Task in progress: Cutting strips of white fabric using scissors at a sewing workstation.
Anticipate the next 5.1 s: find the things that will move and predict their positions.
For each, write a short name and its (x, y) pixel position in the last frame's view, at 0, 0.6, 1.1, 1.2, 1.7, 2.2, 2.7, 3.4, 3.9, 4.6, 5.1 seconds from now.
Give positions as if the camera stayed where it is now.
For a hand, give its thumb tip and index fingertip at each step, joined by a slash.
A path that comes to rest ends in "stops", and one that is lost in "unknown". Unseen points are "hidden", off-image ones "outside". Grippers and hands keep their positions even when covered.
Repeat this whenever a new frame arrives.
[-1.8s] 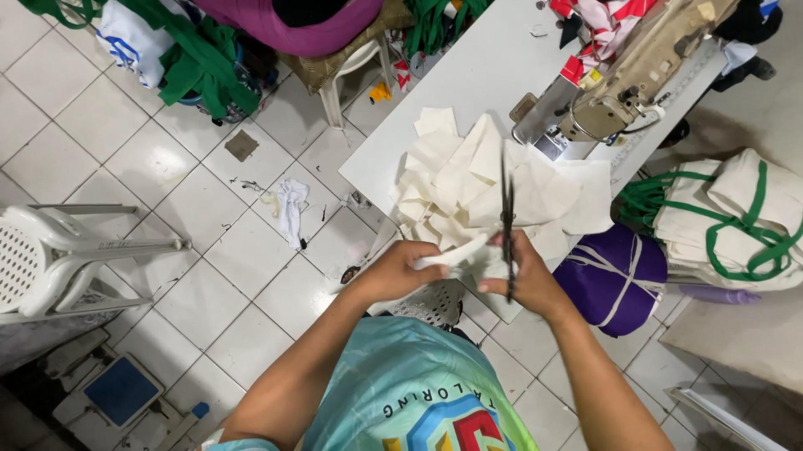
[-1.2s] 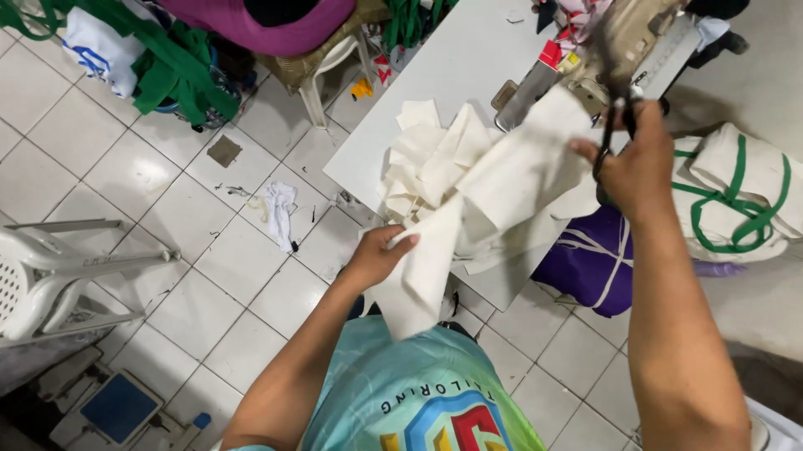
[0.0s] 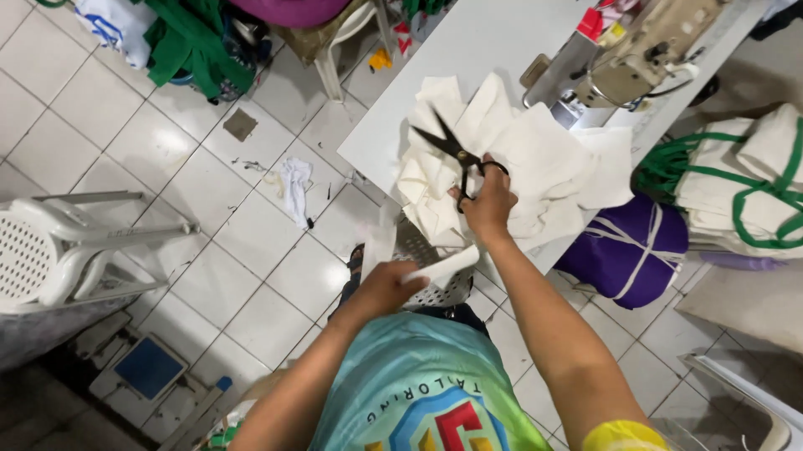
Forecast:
black scissors: (464, 158) (465, 186) (748, 126) (683, 58) (491, 242) (471, 205) (468, 204) (632, 79) (493, 250) (484, 191) (673, 52)
strip of linked white fabric pieces: (439, 267) (429, 252) (488, 261) (480, 227) (410, 196) (405, 224) (431, 247) (459, 235) (420, 219) (446, 248) (464, 228)
left hand: (427, 282)/(423, 283) (430, 261)/(431, 258) (414, 264)/(416, 272) (409, 237)/(407, 253) (393, 213)/(396, 222) (394, 233)/(393, 241) (427, 267)/(424, 251) (413, 219)/(412, 238) (398, 212)/(400, 209) (437, 250)/(449, 248) (417, 250)/(418, 254)
right hand: (453, 191)/(483, 163) (442, 254)/(454, 212) (680, 167)/(718, 137) (626, 111)/(665, 87) (502, 276)/(509, 294) (483, 237)/(498, 246) (460, 275)/(476, 228) (581, 129)/(615, 110) (503, 274)/(511, 291) (465, 266)/(485, 217) (618, 125)/(650, 105)

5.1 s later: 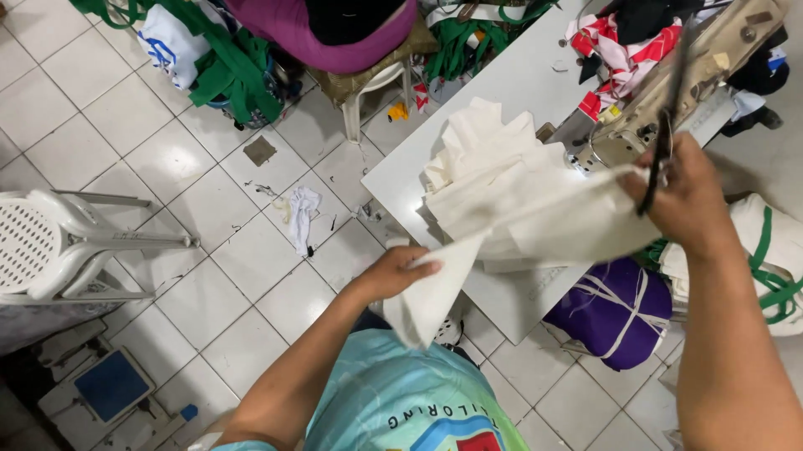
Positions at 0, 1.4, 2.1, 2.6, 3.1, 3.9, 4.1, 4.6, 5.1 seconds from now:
black scissors: (666, 123) (572, 187) (500, 265) (493, 258) (486, 218) (610, 121) (554, 193) (487, 248) (547, 204)
strip of linked white fabric pieces: (483, 251) (489, 268) (407, 246) (402, 253) (408, 248) (435, 255) (420, 255) (410, 258) (464, 279)
left hand: (438, 266)/(436, 273) (452, 275)/(441, 287) (420, 235)/(418, 242) (413, 232)/(412, 239) (418, 237)/(419, 242) (434, 241)/(432, 246) (425, 231)/(424, 237) (422, 231)/(421, 239) (477, 255)/(480, 263)
right hand: (621, 175)/(647, 162) (530, 244)/(541, 224) (509, 293)/(520, 305) (505, 282)/(523, 290) (494, 252)/(508, 255) (576, 174)/(607, 157) (543, 230)/(560, 229) (494, 275)/(506, 284) (499, 292)/(511, 240)

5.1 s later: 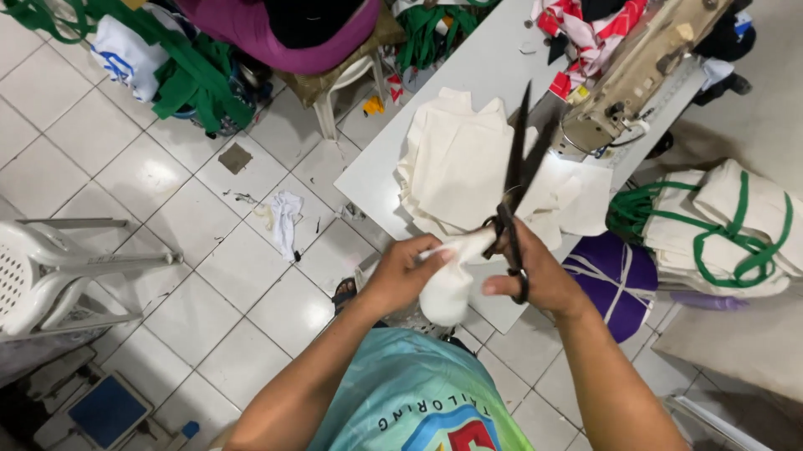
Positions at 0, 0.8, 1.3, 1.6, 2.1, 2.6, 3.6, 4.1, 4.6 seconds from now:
black scissors: (512, 198) (478, 205) (487, 196) (486, 208) (343, 227) (310, 214) (319, 175) (301, 190) (99, 203)
strip of linked white fabric pieces: (449, 273) (349, 199) (349, 199) (349, 199) (349, 199) (349, 199) (345, 199) (322, 178) (129, 165)
left hand: (446, 256)/(450, 263) (360, 319)/(352, 325) (328, 350)/(322, 356) (279, 338)/(273, 346) (145, 310)/(146, 322) (207, 303)/(205, 310) (231, 260)/(223, 258) (225, 236)/(223, 238) (153, 221)/(151, 209)
right hand: (471, 292)/(480, 237) (472, 249)/(488, 246) (472, 229)/(490, 236) (467, 240)/(483, 245) (330, 243)/(340, 246) (321, 235)/(323, 228) (334, 181)/(328, 176) (309, 200)/(309, 200) (74, 212)/(89, 214)

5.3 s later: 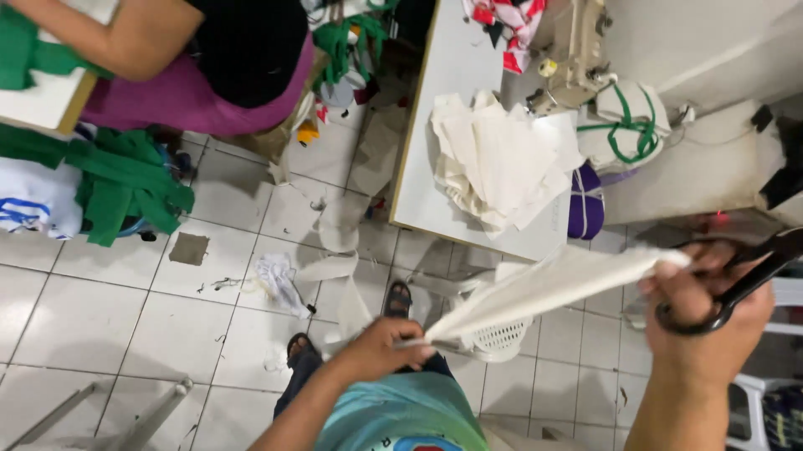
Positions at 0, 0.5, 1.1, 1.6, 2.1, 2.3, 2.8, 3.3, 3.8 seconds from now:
black scissors: (753, 273) (691, 96) (515, 199) (538, 145) (587, 155) (605, 158) (524, 198) (529, 179) (725, 90)
strip of linked white fabric pieces: (514, 298) (537, 165) (483, 169) (483, 227) (504, 179) (501, 184) (488, 187) (500, 184) (585, 168)
left hand: (432, 349)/(427, 356) (482, 192)/(475, 202) (473, 177)/(470, 187) (521, 175)/(514, 186) (498, 175)/(485, 188) (473, 186)/(462, 185) (486, 174)/(481, 175) (495, 173)/(498, 177) (512, 198)/(490, 209)
right hand: (661, 264)/(705, 275) (643, 121)/(665, 126) (531, 218)/(537, 231) (511, 182)/(524, 180) (570, 112)/(579, 110) (586, 163)/(593, 162) (543, 214)/(534, 234) (539, 209)/(539, 217) (679, 104)/(697, 97)

